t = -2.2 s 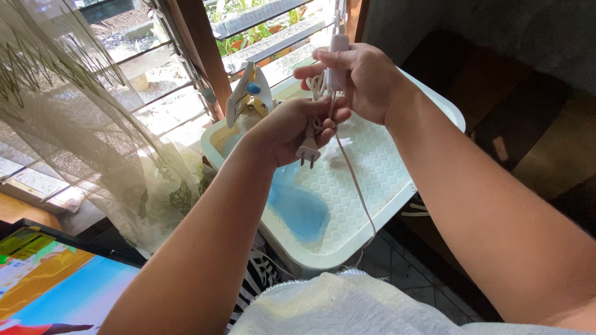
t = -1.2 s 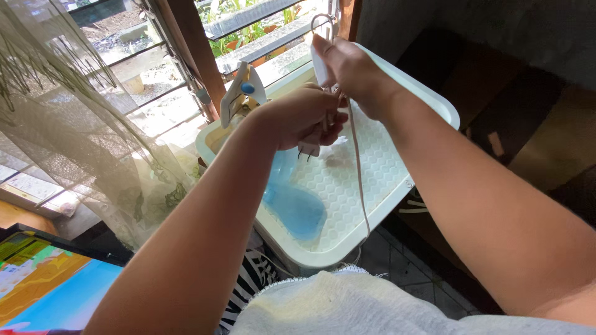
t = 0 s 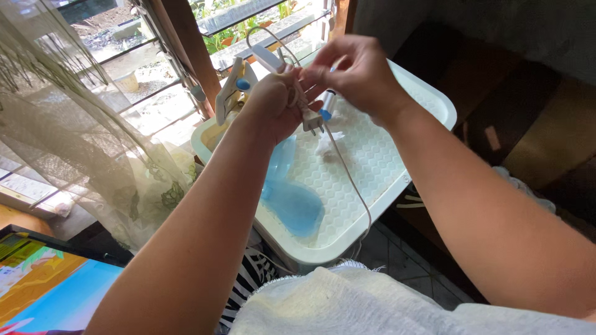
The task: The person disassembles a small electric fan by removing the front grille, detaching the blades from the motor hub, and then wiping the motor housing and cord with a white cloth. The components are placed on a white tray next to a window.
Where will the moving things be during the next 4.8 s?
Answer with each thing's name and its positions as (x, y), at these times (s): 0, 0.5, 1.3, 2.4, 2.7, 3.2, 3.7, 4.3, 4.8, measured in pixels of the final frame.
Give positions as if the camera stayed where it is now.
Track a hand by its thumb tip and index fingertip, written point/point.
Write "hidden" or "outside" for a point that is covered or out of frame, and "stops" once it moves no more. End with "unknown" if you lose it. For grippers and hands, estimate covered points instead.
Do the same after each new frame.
white power cord with switch and plug: (295, 89) (297, 87) (298, 83) (265, 71) (271, 87) (322, 80) (319, 80) (315, 73) (317, 72)
left hand: (296, 68)/(304, 63) (299, 66)/(306, 64) (299, 56)/(308, 68) (258, 58)/(269, 56) (270, 73)/(280, 77) (325, 61)/(332, 89) (327, 65)/(330, 84) (319, 70)/(314, 80) (325, 73)/(319, 79)
right hand: (304, 74)/(312, 67) (303, 93)/(303, 82) (333, 54)/(333, 55) (317, 119)/(315, 116) (337, 54)/(334, 56) (331, 30)/(327, 35) (336, 30)/(333, 36) (328, 46)/(324, 53) (322, 53)/(322, 54)

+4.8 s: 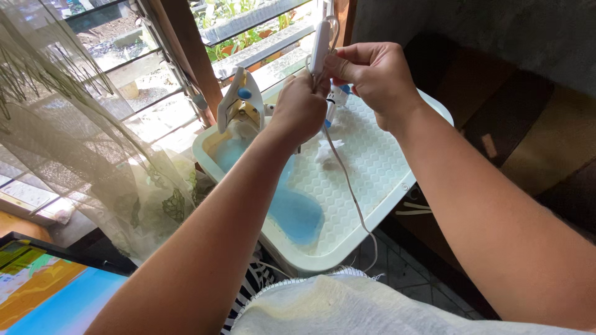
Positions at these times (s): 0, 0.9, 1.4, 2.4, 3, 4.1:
white power cord with switch and plug: (319, 78) (265, 70) (314, 102) (335, 97) (337, 96) (332, 83)
left hand: (327, 79)/(321, 85) (254, 48)/(266, 54) (317, 90)/(323, 101) (343, 80)/(352, 104) (343, 78)/(358, 98) (341, 76)/(351, 92)
right hand: (325, 60)/(324, 61) (316, 109)/(311, 140) (319, 52)/(314, 51) (334, 49)/(334, 52) (355, 41)/(346, 52) (348, 58)/(343, 58)

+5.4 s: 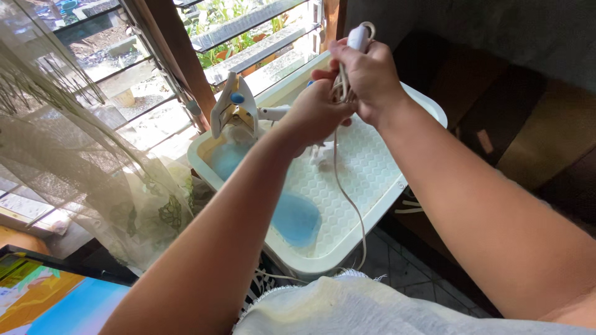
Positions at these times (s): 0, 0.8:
left hand: (354, 100)/(347, 106) (337, 96)/(330, 91)

